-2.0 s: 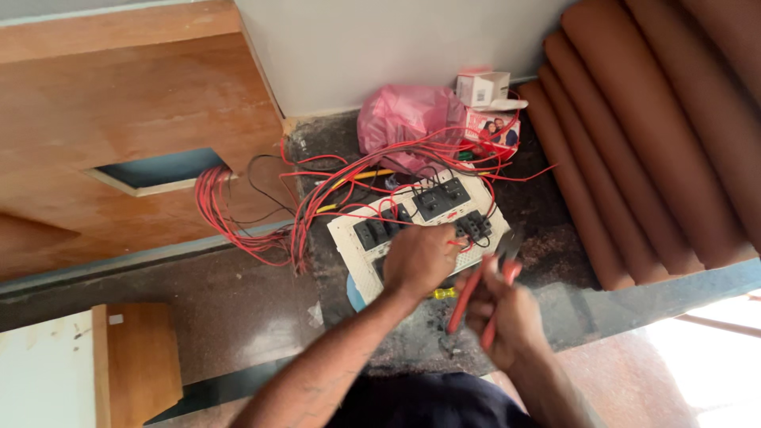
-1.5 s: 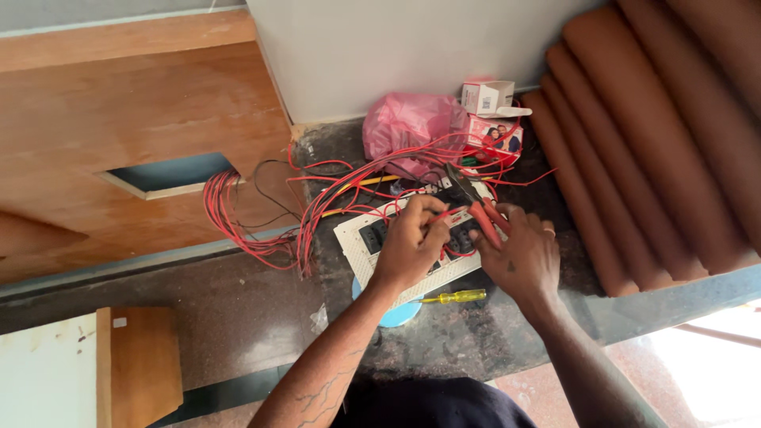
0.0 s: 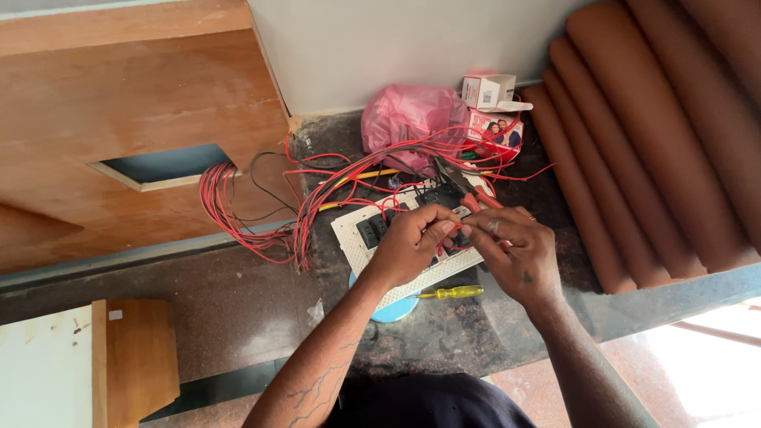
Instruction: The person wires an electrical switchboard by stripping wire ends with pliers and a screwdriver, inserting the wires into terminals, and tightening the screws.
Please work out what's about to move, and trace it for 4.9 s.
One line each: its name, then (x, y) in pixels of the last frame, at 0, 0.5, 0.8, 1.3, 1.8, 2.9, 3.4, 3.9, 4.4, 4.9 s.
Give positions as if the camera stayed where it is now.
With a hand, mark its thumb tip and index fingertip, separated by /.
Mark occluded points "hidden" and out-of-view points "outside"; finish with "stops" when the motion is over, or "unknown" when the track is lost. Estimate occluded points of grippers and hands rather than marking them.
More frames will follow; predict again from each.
short red wire: (459, 225) (460, 228) (460, 232) (452, 242) (452, 241) (447, 241) (448, 231) (443, 233) stops
left hand: (452, 224)/(458, 222) (452, 224)/(457, 228) (451, 231)/(455, 233) (450, 227)/(447, 233) (452, 230)/(448, 234) (445, 223)/(444, 230) (439, 222)/(443, 231) (439, 221)/(440, 229) stops
right hand: (467, 232)/(467, 220) (469, 234)/(467, 223) (469, 234)/(470, 230) (468, 242)/(462, 243) (461, 245)/(466, 241) (461, 237)/(457, 242) (469, 238)/(459, 228) (453, 233)/(457, 229) (457, 239)/(467, 222) (456, 229)/(448, 239)

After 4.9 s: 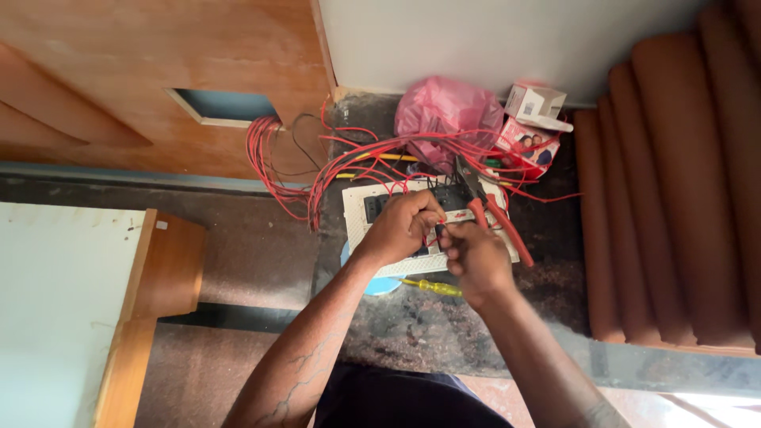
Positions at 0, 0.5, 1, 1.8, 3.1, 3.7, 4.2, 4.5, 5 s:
yellow screwdriver: (434, 287) (434, 287) (434, 287) (434, 287) (434, 287) (450, 288) (430, 234) (436, 225) (421, 225)
short red wire: (439, 224) (439, 221) (436, 222) (435, 226) (437, 223) (429, 205) (430, 202) (426, 200) (423, 199)
right hand: (456, 226)/(446, 234) (451, 224)/(455, 224) (441, 232)/(447, 226) (443, 231)/(449, 229) (444, 240)/(445, 240) (436, 295)/(437, 275) (436, 236)/(439, 225) (429, 233)/(430, 217) (413, 232)/(426, 217)

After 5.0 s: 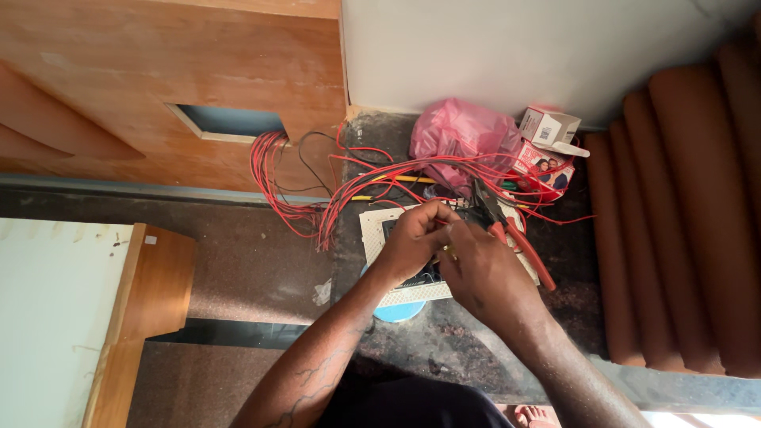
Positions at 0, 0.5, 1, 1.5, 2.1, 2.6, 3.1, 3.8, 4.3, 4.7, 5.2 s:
yellow screwdriver: (449, 250) hidden hidden hidden (440, 264) (441, 260) (440, 260) (439, 260) (441, 258) (446, 260) (492, 223)
left hand: (457, 229)/(459, 228) (455, 234)/(458, 226) (456, 229)/(456, 222) (451, 228)/(454, 221) (448, 221)/(453, 218) (451, 221)/(453, 219) (451, 221)/(454, 218) (449, 217)/(452, 215) stops
right hand: (443, 257)/(456, 243) (435, 272)/(441, 257) (438, 271)/(456, 261) (437, 273)/(444, 272) (434, 276)/(442, 265) (437, 269)/(443, 264) (447, 264)/(446, 266) (431, 271)/(437, 261) (437, 264)/(440, 260) (443, 273)/(448, 260) (467, 240)/(474, 223)

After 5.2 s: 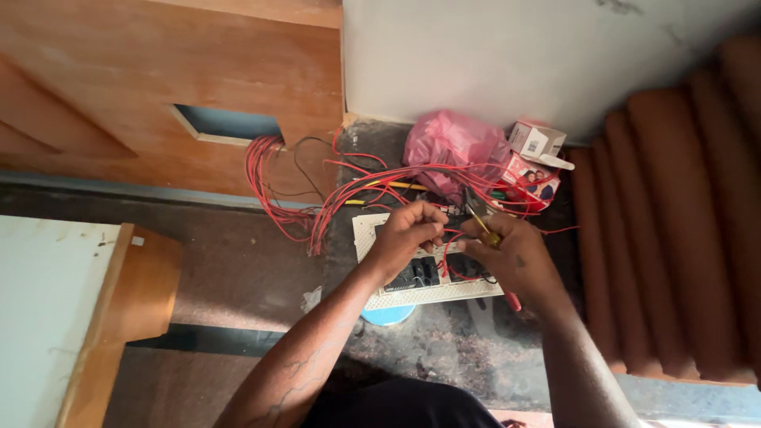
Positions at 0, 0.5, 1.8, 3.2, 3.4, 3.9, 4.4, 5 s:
yellow screwdriver: (485, 231) (483, 238) (465, 244) (454, 239) (461, 236) (463, 239) (435, 254) (443, 256)
short red wire: (451, 234) (452, 244) (447, 243) (429, 251) (432, 248) (432, 255) (424, 246) (427, 240)
left hand: (438, 225)/(443, 223) (448, 231)/(448, 226) (443, 237)/(435, 235) (423, 251)/(426, 249) (423, 250)/(430, 239) (425, 265)/(433, 232) (417, 231)/(421, 209) (417, 231)/(423, 219)
right hand: (461, 246)/(467, 230) (459, 249)/(456, 242) (443, 253)/(441, 244) (436, 260)/(438, 252) (434, 250)/(437, 242) (441, 253)/(448, 236) (437, 262)/(434, 254) (444, 266)/(443, 268)

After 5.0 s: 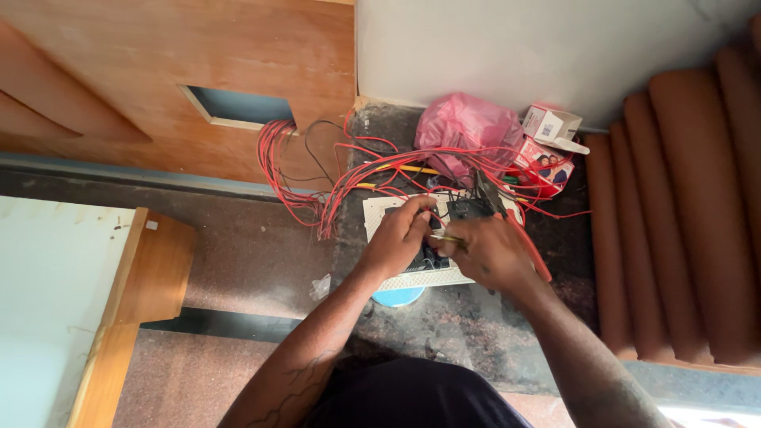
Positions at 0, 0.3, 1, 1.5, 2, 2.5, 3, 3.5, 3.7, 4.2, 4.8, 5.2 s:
yellow screwdriver: (452, 239) (468, 235) (476, 237) (468, 230) (464, 236) (477, 239) (480, 254) (473, 244) (467, 243) (459, 240) (442, 229) (453, 237)
short red wire: (436, 224) (445, 232) (450, 242) (449, 241) (448, 242) (443, 247) (454, 245) (447, 242) (441, 243) (442, 241) hidden hidden
left hand: (426, 214)/(432, 202) (436, 233)/(444, 220) (436, 249)/(441, 238) (443, 245)/(444, 228) (443, 249)/(442, 236) (446, 247)/(449, 233) (444, 245)/(444, 238) (439, 244)/(446, 233) (440, 243)/(445, 234) (437, 241)/(445, 231) (431, 240)/(438, 229) (436, 234)/(442, 226)
right hand: (453, 249)/(452, 250) (455, 251)/(467, 255) (459, 245)/(458, 249) (461, 248)/(460, 243) (457, 242)/(462, 241) (454, 248)/(456, 242) (478, 267)/(466, 242) (461, 257)/(458, 244) (456, 257)/(458, 243) (450, 253)/(451, 238) (430, 237)/(436, 207) (427, 241)/(433, 200)

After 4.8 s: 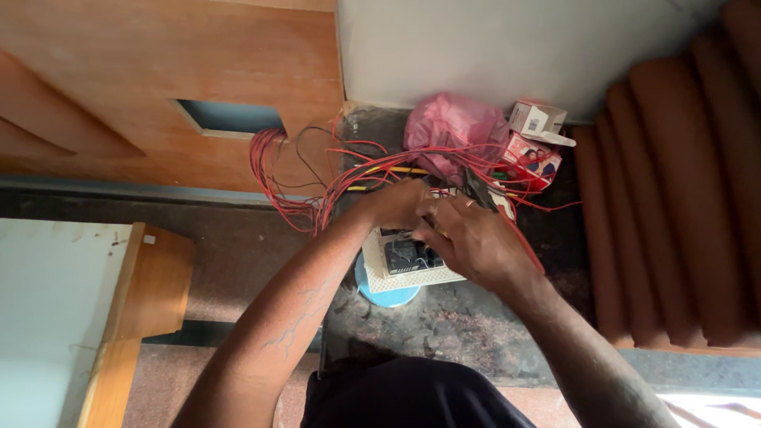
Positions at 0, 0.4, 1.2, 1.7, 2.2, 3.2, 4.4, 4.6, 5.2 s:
yellow screwdriver: (430, 228) (443, 236) (445, 235) (442, 232) (435, 236) (425, 243) hidden hidden hidden
right hand: (419, 237)/(424, 207) (416, 241)/(421, 200) (427, 242)/(430, 205) (434, 239)/(433, 204) (431, 241)/(440, 202) (428, 255)/(419, 230) (431, 249)/(431, 249) (432, 245)/(434, 239) (432, 249)/(436, 240)

